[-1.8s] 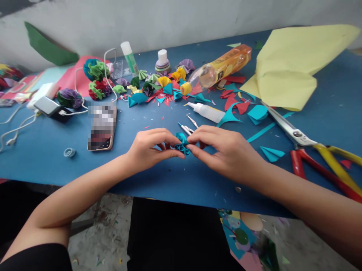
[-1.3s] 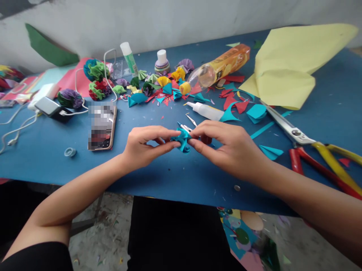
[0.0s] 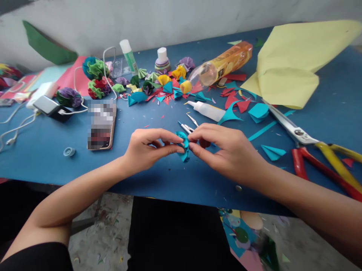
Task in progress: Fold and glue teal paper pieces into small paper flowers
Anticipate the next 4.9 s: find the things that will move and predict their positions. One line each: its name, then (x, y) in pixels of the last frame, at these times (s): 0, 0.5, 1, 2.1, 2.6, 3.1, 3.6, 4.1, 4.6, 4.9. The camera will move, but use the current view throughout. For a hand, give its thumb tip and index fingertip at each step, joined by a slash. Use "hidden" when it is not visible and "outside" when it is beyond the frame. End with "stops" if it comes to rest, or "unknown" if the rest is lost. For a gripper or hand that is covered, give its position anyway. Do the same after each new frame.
teal folded paper flower: (183, 146) (184, 140) (184, 138) (184, 148) (185, 145) (185, 146) (185, 147) (185, 151) (186, 159) (187, 156)
left hand: (184, 148)/(181, 142) (177, 143)/(184, 136) (180, 140)/(182, 134) (181, 143)/(186, 133) (181, 149)/(186, 133) (175, 144)/(187, 134) (175, 143)/(187, 137) (181, 149)/(185, 140) (189, 163)/(181, 152) (189, 159)/(171, 152)
right hand: (190, 142)/(187, 145) (192, 139)/(190, 141) (193, 140)/(182, 130) (191, 144)/(184, 149) (191, 146)/(184, 150) (192, 144)/(185, 148) (192, 145)/(183, 147) (190, 149)/(183, 153) (189, 158)/(182, 165) (192, 156)/(182, 164)

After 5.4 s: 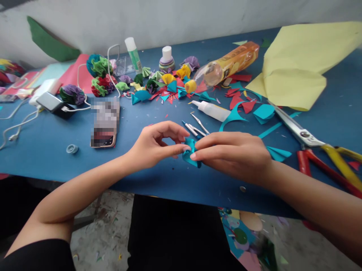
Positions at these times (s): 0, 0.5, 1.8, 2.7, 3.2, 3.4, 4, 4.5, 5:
left hand: (193, 149)/(187, 137) (194, 149)/(183, 139) (192, 158)/(175, 143) (190, 146)/(183, 134) (187, 143)/(183, 136) (188, 142)/(183, 135) (188, 141)/(191, 129) (185, 141)/(191, 130) (185, 143)/(189, 132)
right hand: (199, 153)/(191, 160) (199, 154)/(191, 161) (199, 154)/(195, 161) (201, 147)/(196, 155) (198, 148)/(190, 150) (198, 147)/(187, 143) (197, 144)/(188, 142) (196, 144)/(184, 141) (196, 145)/(186, 144)

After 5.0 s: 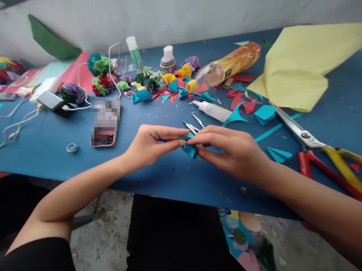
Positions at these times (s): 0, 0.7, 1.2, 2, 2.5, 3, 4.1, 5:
teal folded paper flower: (189, 147) (187, 155) (189, 160) (190, 154) (188, 168) (191, 151) (192, 143) (199, 140)
left hand: (186, 143)/(190, 132) (194, 160)/(184, 142) (195, 158)/(185, 145) (189, 149)/(184, 137) (191, 165)/(191, 164) (189, 147)/(191, 149) (190, 143)/(191, 143) (140, 103)/(136, 97)
right hand: (197, 145)/(187, 144) (194, 152)/(189, 155) (197, 154)/(192, 162) (205, 148)/(198, 160) (204, 162)/(196, 173) (192, 146)/(190, 139) (192, 138)/(191, 139) (199, 135)/(197, 137)

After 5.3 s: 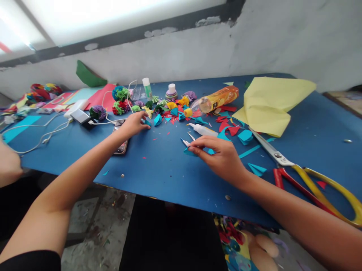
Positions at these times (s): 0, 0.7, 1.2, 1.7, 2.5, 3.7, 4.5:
teal folded paper petal: (147, 123) (171, 147) (175, 153) (178, 152) (191, 142) hidden hidden
left hand: (148, 126)/(148, 119) (169, 151)/(170, 144) (172, 153)/(172, 149) (177, 157)/(181, 153) (195, 145)/(185, 143) (185, 147)/(191, 150) (192, 162)/(184, 158)

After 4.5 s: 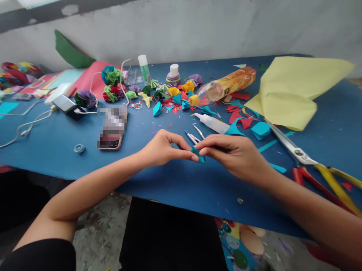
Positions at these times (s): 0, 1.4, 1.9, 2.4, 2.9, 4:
teal folded paper flower: (198, 154) (203, 158) (205, 153) (202, 151) (201, 148) (203, 145)
left hand: (203, 162)/(192, 157) (206, 166)/(198, 158) (201, 151)/(206, 151) (203, 152)/(200, 153) (198, 146)/(199, 138) (195, 147)/(207, 138)
right hand: (199, 147)/(194, 151) (206, 146)/(201, 153) (210, 142)/(203, 148) (207, 141)/(200, 147) (206, 140)/(200, 142) (208, 136)/(202, 139)

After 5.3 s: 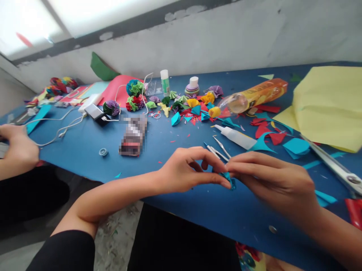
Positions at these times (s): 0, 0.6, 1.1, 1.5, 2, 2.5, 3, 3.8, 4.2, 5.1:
teal folded paper flower: (228, 181) (228, 171) (218, 152) (218, 156) (217, 167) (216, 168) (217, 167) (217, 169) (217, 172) (223, 160)
left hand: (242, 188)/(224, 173) (233, 166)/(227, 159) (222, 153)/(213, 143) (223, 149)/(218, 150) (227, 168)/(219, 155) (221, 160)/(220, 158) (217, 160)/(223, 160) (215, 162)/(219, 164) (224, 173)/(214, 172) (223, 166)/(218, 144)
right hand: (233, 166)/(224, 172) (237, 160)/(226, 168) (226, 157)/(225, 162) (225, 158)/(224, 158) (218, 158)/(218, 152) (218, 162)/(218, 158) (222, 162)/(220, 166) (222, 163)/(217, 164) (221, 167)/(213, 170) (229, 164)/(227, 154)

